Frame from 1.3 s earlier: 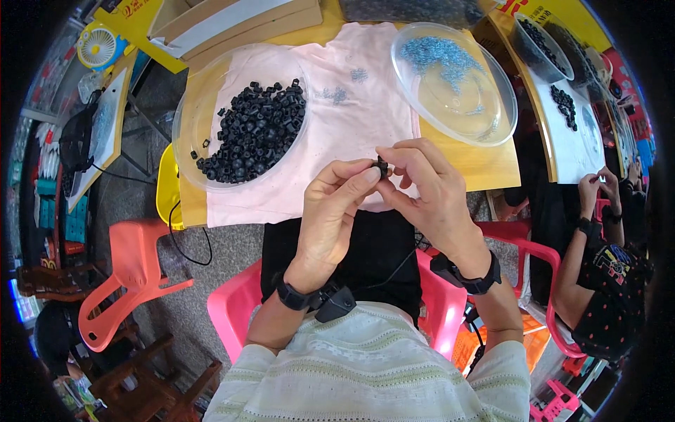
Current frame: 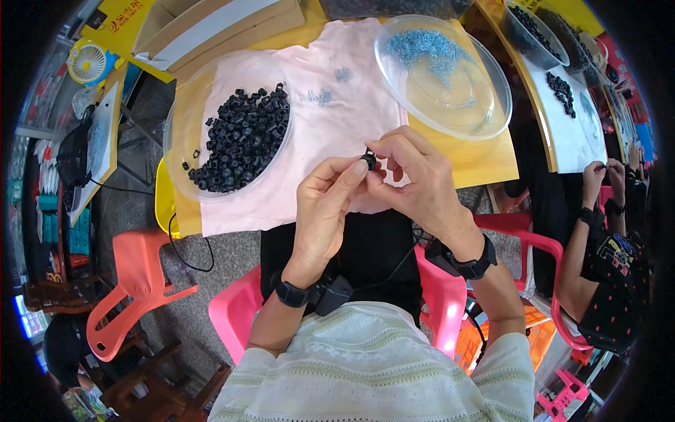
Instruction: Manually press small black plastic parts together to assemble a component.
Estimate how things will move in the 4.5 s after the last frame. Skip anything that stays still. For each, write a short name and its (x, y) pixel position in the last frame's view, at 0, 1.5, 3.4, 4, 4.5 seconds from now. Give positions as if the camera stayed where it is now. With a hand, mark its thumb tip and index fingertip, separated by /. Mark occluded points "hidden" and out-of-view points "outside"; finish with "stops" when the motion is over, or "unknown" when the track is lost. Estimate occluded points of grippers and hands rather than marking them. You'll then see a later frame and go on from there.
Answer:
left hand: (359, 167)/(366, 162) (243, 128)/(240, 119) (340, 168)/(342, 158) (349, 146)/(346, 129) (351, 142)/(347, 131)
right hand: (377, 171)/(378, 150) outside (377, 133)/(369, 120) (370, 135)/(368, 128) (367, 135)/(367, 129)

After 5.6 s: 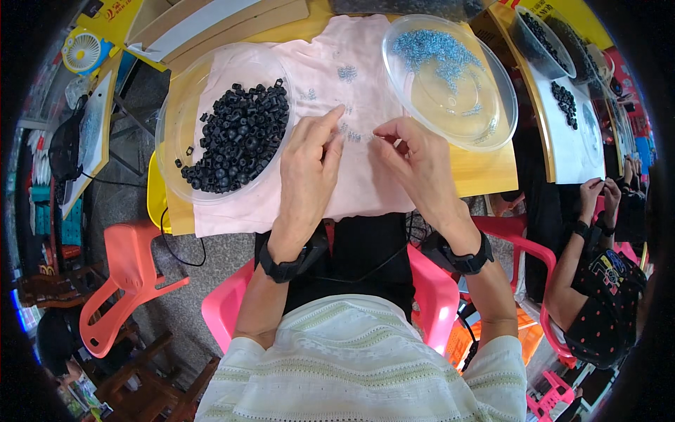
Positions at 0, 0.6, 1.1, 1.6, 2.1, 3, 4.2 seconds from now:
left hand: (340, 138)/(343, 112) (345, 140)/(344, 131) (352, 142)/(349, 129) (352, 139)/(345, 134) (354, 143)/(345, 135) (324, 161)/(323, 142) (258, 150)/(252, 134)
right hand: (382, 144)/(386, 136) (379, 143)/(381, 138) (367, 137)/(368, 138) (367, 138)/(369, 136) (375, 137)/(377, 129) (382, 144)/(382, 137) (359, 164)/(356, 150)

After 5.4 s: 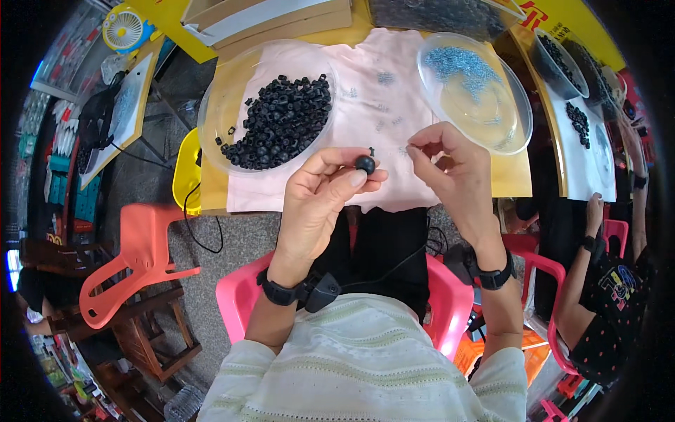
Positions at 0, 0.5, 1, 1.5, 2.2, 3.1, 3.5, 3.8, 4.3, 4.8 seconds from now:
small black plastic plunger: (371, 151) (371, 151) (371, 151) (371, 151) (371, 152) (405, 176) (421, 156) (418, 154) (405, 157) (402, 161)
round black plastic housing: (365, 165) (381, 175) (394, 183) (367, 185) (355, 178) (395, 175) (393, 172) (391, 168) (381, 165) (380, 165)
small metal spring: (404, 150) (403, 175) (405, 182) (383, 180) (359, 178) (385, 174) (398, 172) (395, 168) (384, 163) (384, 164)
left hand: (356, 174)/(361, 152) (372, 181)/(378, 158) (384, 189)/(390, 170) (360, 191)/(367, 178) (344, 184)/(351, 170) (389, 185)/(392, 165) (384, 179)/(391, 160) (380, 175)/(389, 155) (372, 170)/(378, 152) (372, 171)/(377, 154)
right hand: (413, 153)/(417, 147) (415, 181)/(416, 170) (415, 187)/(417, 176) (386, 207)/(381, 182) (382, 165)/(382, 153) (411, 183)/(411, 167) (424, 163)/(416, 151) (426, 156)/(413, 146) (414, 164)/(407, 146) (406, 169)/(406, 153)

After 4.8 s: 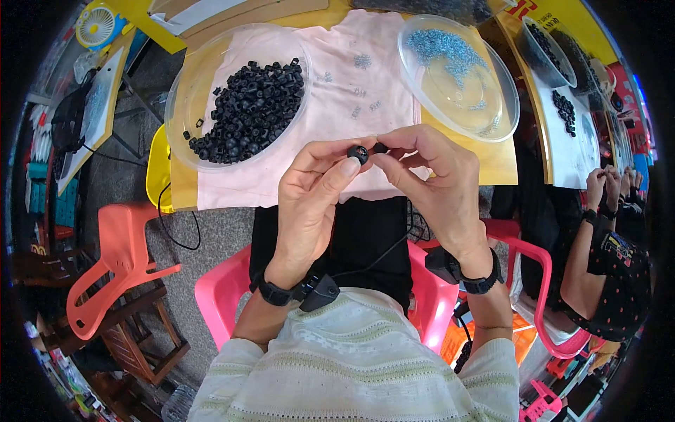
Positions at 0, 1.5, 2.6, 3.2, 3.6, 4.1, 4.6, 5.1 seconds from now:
small black plastic plunger: (381, 149) (389, 151) (383, 149) (381, 157) (384, 163) (383, 168) (376, 160) (375, 172)
round black plastic housing: (358, 154) (378, 159) (376, 159) (375, 167) (378, 171) (379, 175) (373, 167) (371, 177)
left hand: (349, 161)/(353, 141) (374, 173)/(369, 150) (365, 167)/(369, 153) (364, 171)/(370, 162) (366, 175)/(372, 165) (368, 178)/(373, 167) (361, 172)/(369, 166) (362, 176)/(368, 174)
right hand: (386, 157)/(386, 140) (399, 154)/(395, 139) (392, 159)/(390, 141) (390, 167)/(391, 150) (383, 186)/(389, 156) (382, 189)/(387, 164) (377, 179)/(383, 156) (370, 187)/(378, 167)

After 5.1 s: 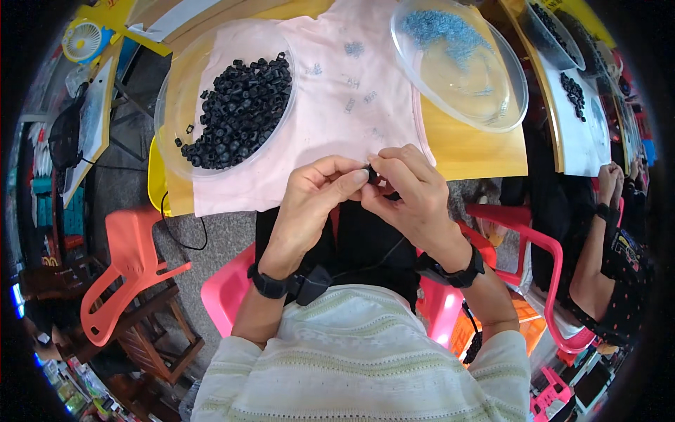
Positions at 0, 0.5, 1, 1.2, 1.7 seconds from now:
small black plastic plunger: (373, 170) (367, 156) (363, 156) (362, 156) outside
round black plastic housing: (370, 175) (363, 163) (361, 161) (359, 160) outside
left hand: (360, 174)/(367, 171) (354, 165)/(360, 158) (348, 161)/(361, 161) (341, 154)/(362, 156) (231, 136)/(259, 132)
right hand: (369, 185)/(376, 164) (363, 182)/(366, 150) (367, 180)/(367, 163) (362, 172)/(363, 145) outside

